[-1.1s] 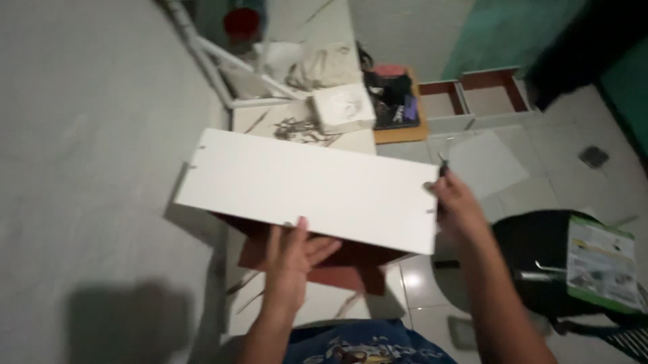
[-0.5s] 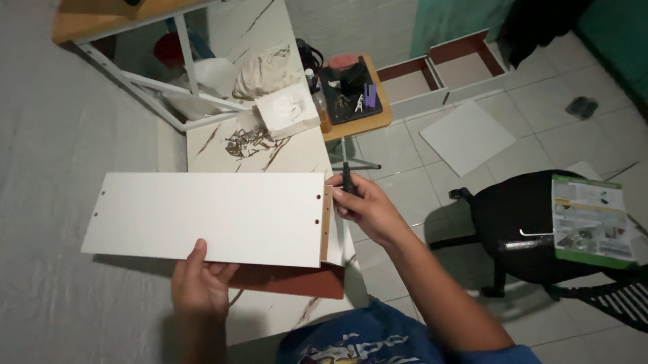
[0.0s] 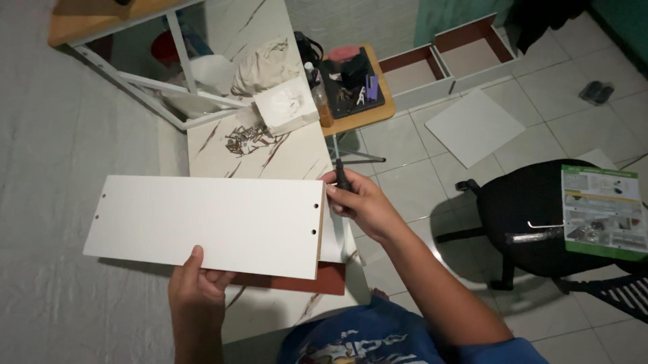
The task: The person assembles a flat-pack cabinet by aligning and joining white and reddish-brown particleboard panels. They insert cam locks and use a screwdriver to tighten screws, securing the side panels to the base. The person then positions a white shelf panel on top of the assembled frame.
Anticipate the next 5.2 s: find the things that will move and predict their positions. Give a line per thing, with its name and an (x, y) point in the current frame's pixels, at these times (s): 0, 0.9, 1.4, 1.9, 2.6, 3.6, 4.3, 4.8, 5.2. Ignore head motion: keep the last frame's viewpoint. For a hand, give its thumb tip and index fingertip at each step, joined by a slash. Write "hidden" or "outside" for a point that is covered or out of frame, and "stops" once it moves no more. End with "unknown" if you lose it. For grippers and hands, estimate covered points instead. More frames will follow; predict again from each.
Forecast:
long white panel with holes: (208, 224) (198, 221) (193, 223) (192, 224) (195, 225) (198, 224) (198, 227) (206, 223) (235, 215)
black-handled screwdriver: (340, 170) (323, 167) (325, 168) (325, 169) (326, 169) (323, 170) (323, 170) (329, 167) (396, 173)
left hand: (194, 257)/(211, 258) (185, 245)/(198, 246) (179, 246)/(187, 256) (178, 248)/(188, 256) (181, 248)/(191, 252) (183, 249)/(200, 252) (184, 250)/(201, 255) (171, 264)/(206, 257) (62, 289)/(82, 267)
right hand: (329, 189)/(324, 185) (320, 173)/(308, 183) (320, 176)/(310, 184) (318, 178)/(309, 186) (318, 179)/(309, 186) (315, 179)/(304, 186) (313, 180)/(308, 189) (321, 174)/(311, 184) (388, 175)/(383, 191)

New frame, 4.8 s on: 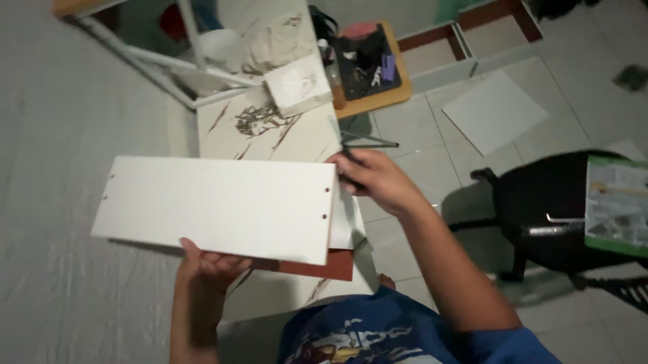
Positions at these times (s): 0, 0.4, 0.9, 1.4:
long white panel with holes: (218, 205) (247, 198) (283, 202) (291, 201)
black-handled screwdriver: (347, 154) (419, 162) (419, 200) (427, 208)
left hand: (183, 246)/(219, 240) (76, 265)/(96, 244) (119, 200)/(138, 179) (132, 198)/(147, 176)
right hand: (339, 160)/(327, 171) (410, 165)/(403, 181) (386, 209)/(396, 194) (396, 214)/(402, 211)

